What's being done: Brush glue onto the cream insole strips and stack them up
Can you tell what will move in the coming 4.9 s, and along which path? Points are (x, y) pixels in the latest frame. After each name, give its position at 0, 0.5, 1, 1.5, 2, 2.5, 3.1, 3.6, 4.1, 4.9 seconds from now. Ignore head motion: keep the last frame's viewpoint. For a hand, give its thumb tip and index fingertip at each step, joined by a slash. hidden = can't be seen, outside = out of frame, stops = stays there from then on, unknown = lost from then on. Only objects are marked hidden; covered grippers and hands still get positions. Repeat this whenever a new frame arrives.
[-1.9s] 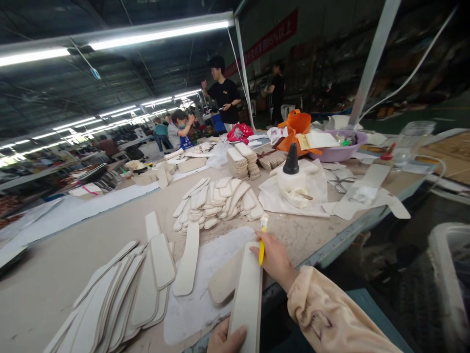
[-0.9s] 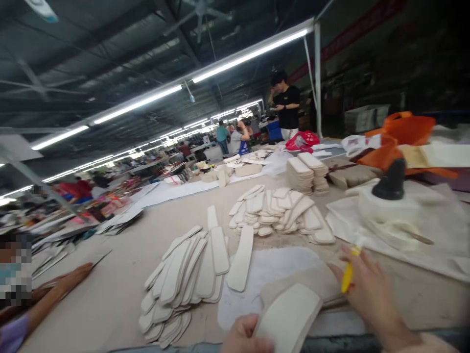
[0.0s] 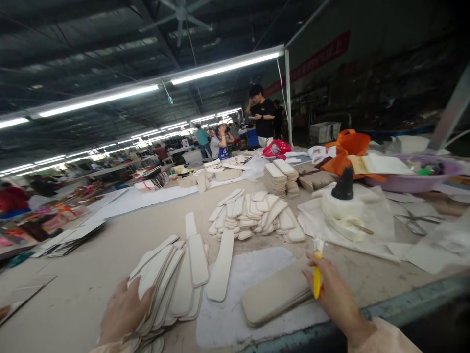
yellow-handled glue brush: (317, 271) (322, 277) (329, 270) (327, 272) (330, 269) (343, 263) (325, 275) (324, 271) (336, 278) (283, 289)
beige insole strip: (278, 291) (282, 283) (282, 282) (284, 281) (279, 261) (296, 277) (290, 285) (286, 284) (282, 292) (278, 288)
left hand: (157, 284)/(148, 279) (259, 324)/(246, 282) (257, 316)/(255, 292) (253, 310)/(257, 298) (244, 271)/(243, 270) (251, 275)/(250, 282) (256, 311)/(265, 313) unknown
right hand: (307, 270)/(307, 258) (308, 284)/(310, 278) (319, 273)/(319, 267) (318, 274)/(318, 270) (321, 271)/(320, 263) (327, 260)/(334, 260) (330, 282)/(318, 274) (329, 284)/(317, 268) (322, 278)/(321, 271) (275, 286)/(275, 291)

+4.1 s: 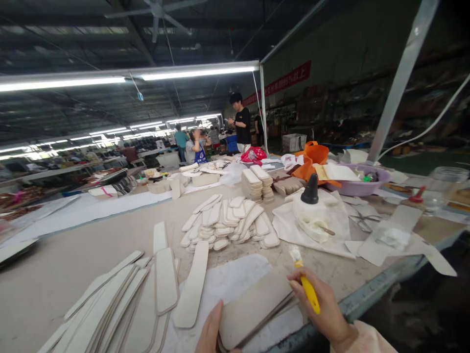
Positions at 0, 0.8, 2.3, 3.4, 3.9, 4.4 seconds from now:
yellow-handled glue brush: (305, 282) (257, 302) (270, 303) (286, 297) (284, 304) (267, 341)
right hand: (293, 284)/(293, 276) (249, 300)/(249, 306) (268, 302)/(263, 306) (284, 299)/(280, 298) (281, 310)/(278, 309) (269, 347)/(262, 338)

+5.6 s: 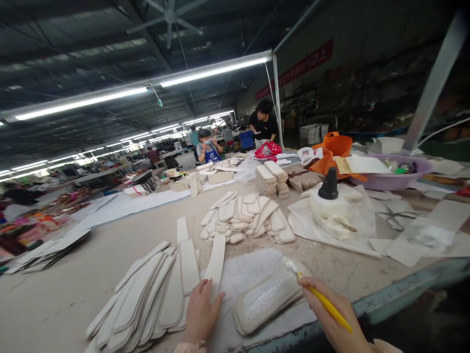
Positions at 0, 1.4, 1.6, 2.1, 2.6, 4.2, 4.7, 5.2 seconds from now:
yellow-handled glue brush: (319, 297) (320, 266) (312, 267) (312, 269) (311, 269) (274, 300) (313, 272) (311, 272)
cream insole strip: (215, 266) (276, 281) (273, 286) (271, 288) (272, 290) stops
left hand: (220, 294)/(213, 283) (246, 286)/(249, 296) (245, 288)/(247, 297) (243, 322)/(233, 291) (249, 330)/(247, 316) unknown
right hand: (307, 295)/(301, 285) (301, 265)/(313, 262) (297, 267)/(306, 265) (297, 269)/(305, 267) (297, 269)/(306, 267) (266, 322)/(268, 304) (303, 272)/(306, 268) (304, 273)/(304, 268)

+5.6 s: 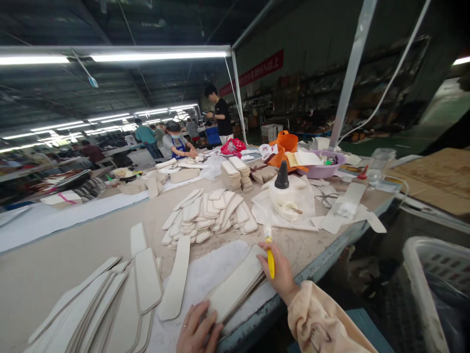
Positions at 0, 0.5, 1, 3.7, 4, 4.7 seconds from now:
yellow-handled glue brush: (270, 255) (260, 220) (268, 216) (282, 216) (281, 217) (263, 253)
beige insole strip: hidden (225, 266) (258, 269) (269, 267) (265, 270) (232, 291)
cream insole strip: (235, 284) (227, 263) (257, 267) (267, 265) (264, 268) (231, 288)
left hand: (215, 326)/(215, 315) (216, 300)/(215, 275) unknown
right hand: (261, 257)/(264, 252) (239, 229)/(252, 219) (252, 216)/(262, 215) (269, 216)/(276, 217) (268, 218)/(276, 217) (259, 257)/(257, 252)

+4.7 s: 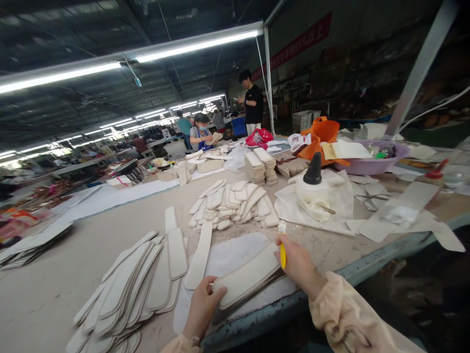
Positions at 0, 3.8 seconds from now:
left hand: (225, 286)/(221, 285) (227, 301)/(226, 289)

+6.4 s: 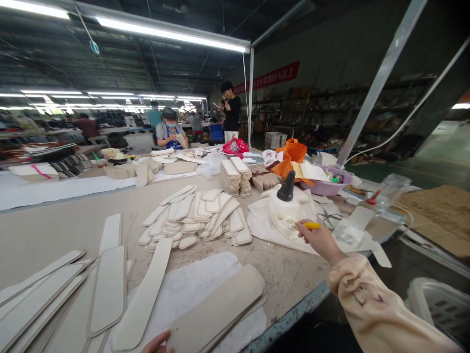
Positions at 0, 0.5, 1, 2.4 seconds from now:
yellow-handled glue brush: (308, 226) (307, 231) (307, 229) (255, 304)
right hand: (297, 223)/(296, 226) (296, 233)/(295, 232) (299, 230)/(297, 226) (247, 300)/(245, 301)

